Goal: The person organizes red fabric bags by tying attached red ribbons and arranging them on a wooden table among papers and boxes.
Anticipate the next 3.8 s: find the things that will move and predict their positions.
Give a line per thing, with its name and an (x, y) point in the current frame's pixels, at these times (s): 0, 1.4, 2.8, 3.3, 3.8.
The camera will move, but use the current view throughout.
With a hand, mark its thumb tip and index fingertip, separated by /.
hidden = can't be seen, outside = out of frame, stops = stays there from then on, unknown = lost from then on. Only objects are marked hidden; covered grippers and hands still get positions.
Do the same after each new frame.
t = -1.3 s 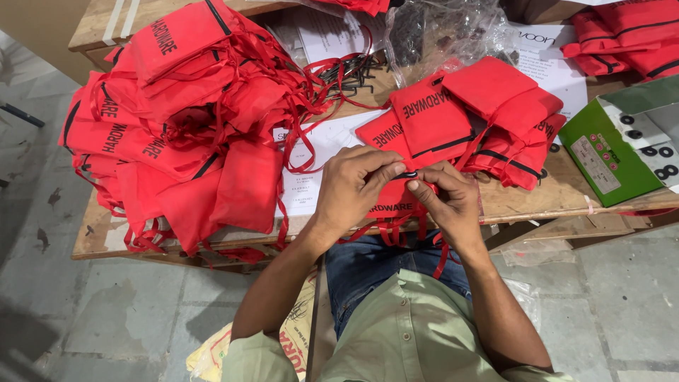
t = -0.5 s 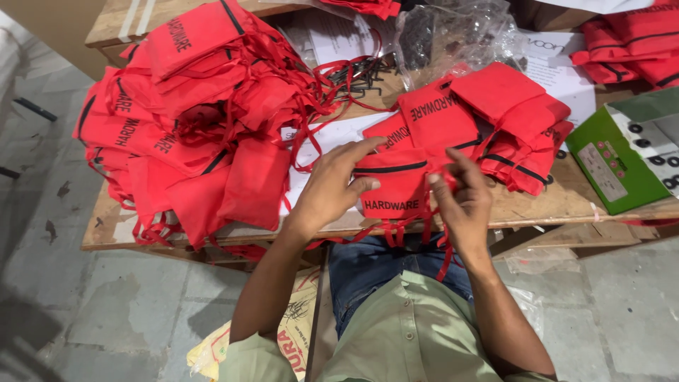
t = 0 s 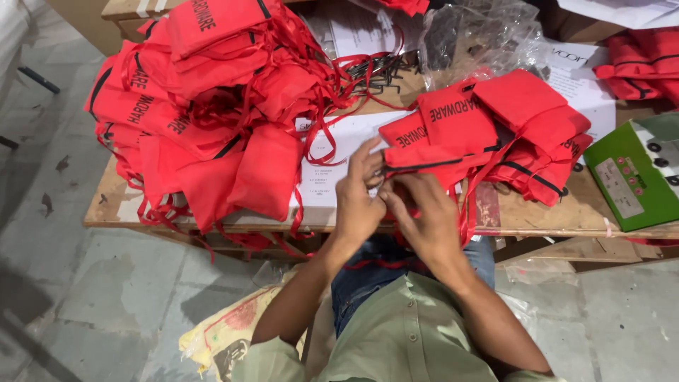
red HARDWARE fabric pouch: (416, 170) (421, 183) (417, 184) stops
left hand: (393, 179)/(373, 138) (423, 203)/(433, 189) (433, 197)/(427, 199) (432, 194)/(427, 187) (443, 204)/(430, 190)
right hand: (388, 196)/(397, 178) (446, 202)/(452, 196) (441, 210)/(449, 215) (440, 206)/(445, 204) (451, 205)/(448, 195)

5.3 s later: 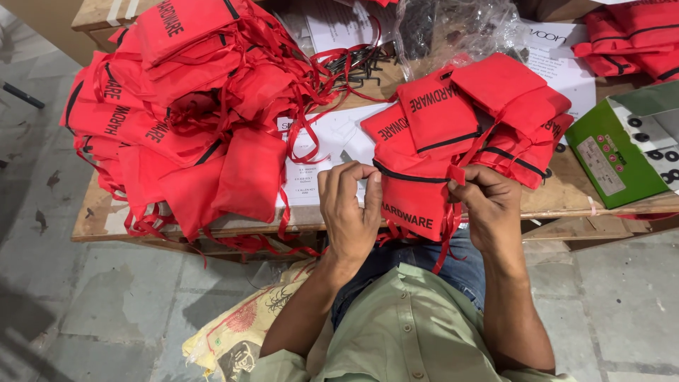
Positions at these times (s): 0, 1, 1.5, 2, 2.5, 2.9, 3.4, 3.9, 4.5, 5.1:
red HARDWARE fabric pouch: (414, 195) (386, 156) (382, 163) stops
red ribbon: hidden (357, 236) (352, 242) (365, 268) (372, 294) (403, 255) (331, 260) (328, 266) (331, 248) (407, 247)
left hand: (377, 174)/(370, 168) (334, 117)/(332, 115) (333, 276)/(331, 259) (359, 284)/(374, 262) (352, 308)/(357, 298) (389, 267)/(404, 249) (409, 271)/(411, 250) (405, 267)/(407, 255) (393, 255)/(388, 256) (405, 254)/(395, 269)
right hand: (457, 183)/(453, 181) (424, 143)/(421, 144) (454, 178)/(455, 173) (373, 257)/(359, 253) (419, 235)/(406, 246) (405, 263)/(398, 251) (411, 272)/(398, 253) (407, 266)/(396, 246) (402, 264)/(402, 250) (413, 270)/(409, 259)

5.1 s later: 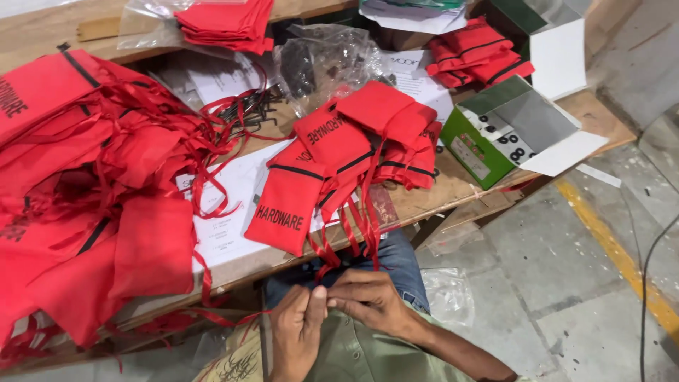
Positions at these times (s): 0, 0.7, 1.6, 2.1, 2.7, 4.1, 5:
red HARDWARE fabric pouch: (286, 205) (286, 205) (286, 205) (286, 205) (286, 205) (252, 208) (270, 221)
red ribbon: (321, 284) (329, 321) (258, 310) (327, 313) (311, 295) (276, 304) (274, 268)
left hand: (323, 290)/(318, 309) (312, 321)/(317, 305) (311, 294)/(302, 307) (311, 310)/(316, 293) (312, 301)/(310, 298) (240, 190)/(243, 172) (263, 209)/(264, 188)
right hand: (334, 304)/(327, 295) (332, 302)/(327, 303) (324, 306)/(319, 295) (334, 298)/(327, 297) (323, 304)/(317, 290) (327, 260)/(324, 255) (288, 229)/(287, 218)

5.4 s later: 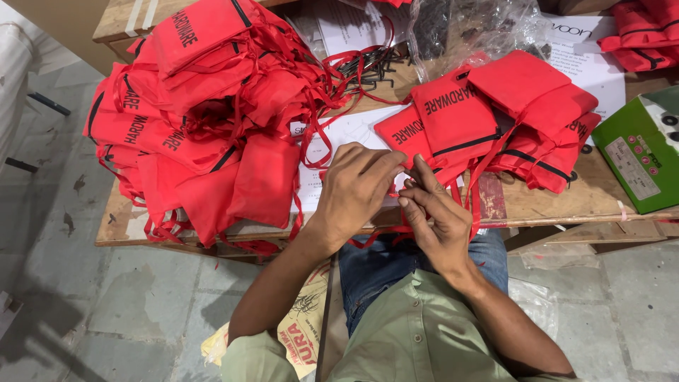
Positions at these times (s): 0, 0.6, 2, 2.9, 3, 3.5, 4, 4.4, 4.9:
red HARDWARE fabric pouch: (390, 188) (392, 187) (375, 177) (377, 179) (379, 181) (385, 185) (357, 174) (355, 181) (366, 182)
red ribbon: (380, 233) (381, 233) (395, 220) (390, 213) (389, 211) (385, 214) (396, 236) (399, 231) (380, 245)
left hand: (397, 171)/(400, 156) (393, 174)/(405, 160) (380, 159)/(380, 149) (385, 168)/(386, 146) (388, 171)/(391, 145) (391, 173)/(391, 163) (396, 203)/(391, 191) (388, 201)/(403, 201) (390, 206)/(405, 209)
right hand: (403, 201)/(405, 191) (402, 202)/(405, 192) (413, 175)/(410, 167) (401, 174)/(416, 132) (403, 175)/(417, 131) (401, 178)/(413, 144) (403, 172)/(398, 166) (405, 185)/(397, 183) (407, 197)/(406, 186)

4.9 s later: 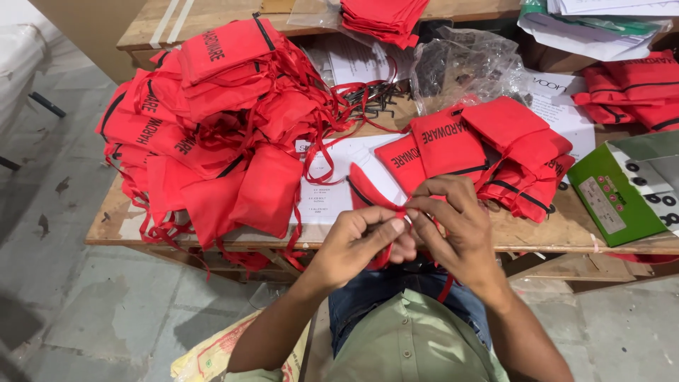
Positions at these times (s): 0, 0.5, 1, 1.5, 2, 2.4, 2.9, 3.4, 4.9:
red HARDWARE fabric pouch: (373, 199) (418, 280) (410, 250) (415, 252) (432, 269) (397, 261) (412, 272) (438, 299) (417, 290)
red ribbon: (384, 255) (405, 214) (407, 209) (413, 219) (412, 213) (396, 220) (407, 218) (410, 249) (408, 234)
left hand: (396, 220)/(409, 225) (395, 222)/(401, 229) (388, 218)/(400, 206) (403, 224)/(403, 226) (397, 209)/(404, 225) (411, 229)/(409, 222) (389, 212)/(396, 225) (426, 259)/(432, 256) (401, 246)/(407, 228)
right hand: (412, 212)/(412, 202) (424, 222)/(426, 216) (424, 214)/(429, 202) (441, 220)/(442, 213) (437, 217)/(440, 208) (440, 216)/(443, 208) (436, 221)/(438, 214) (435, 247)/(430, 234) (415, 229)/(403, 234)

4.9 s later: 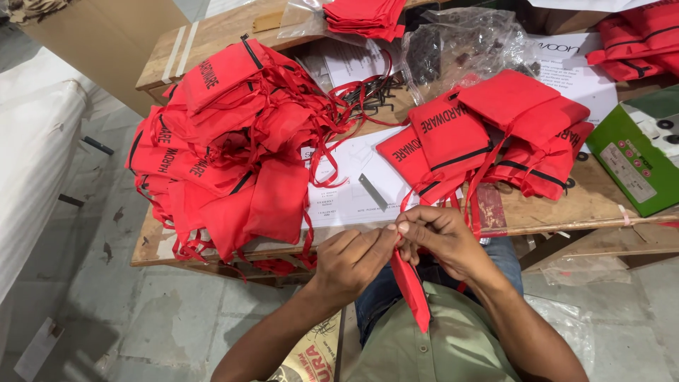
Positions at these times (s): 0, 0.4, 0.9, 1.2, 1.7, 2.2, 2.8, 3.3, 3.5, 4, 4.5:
red HARDWARE fabric pouch: (411, 286) (407, 290) (414, 260) (427, 267) (427, 265) (408, 301) (404, 285) (401, 289) (404, 287) (396, 270) (396, 278)
red ribbon: (397, 231) (386, 241) (405, 236) (405, 233) (408, 238) (414, 247) (410, 249) (400, 251) (402, 256) (385, 255) (400, 258)
left hand: (389, 245)/(391, 227) (395, 244)/(393, 231) (396, 233)/(407, 237) (386, 236)/(396, 234) (387, 250)/(389, 238) (409, 252)/(422, 247) (405, 258)/(405, 245) (395, 264)/(397, 249) (397, 266)/(399, 253) (391, 256)/(396, 253) (395, 249)/(399, 252)
right hand: (406, 225)/(396, 231) (402, 251)/(401, 224) (416, 247)/(415, 231) (433, 225)/(434, 214) (429, 229)/(430, 221) (437, 247)/(423, 235) (415, 241)/(410, 238) (410, 249)/(402, 249) (409, 250)/(403, 252) (398, 270)/(396, 238) (411, 260)/(410, 246)

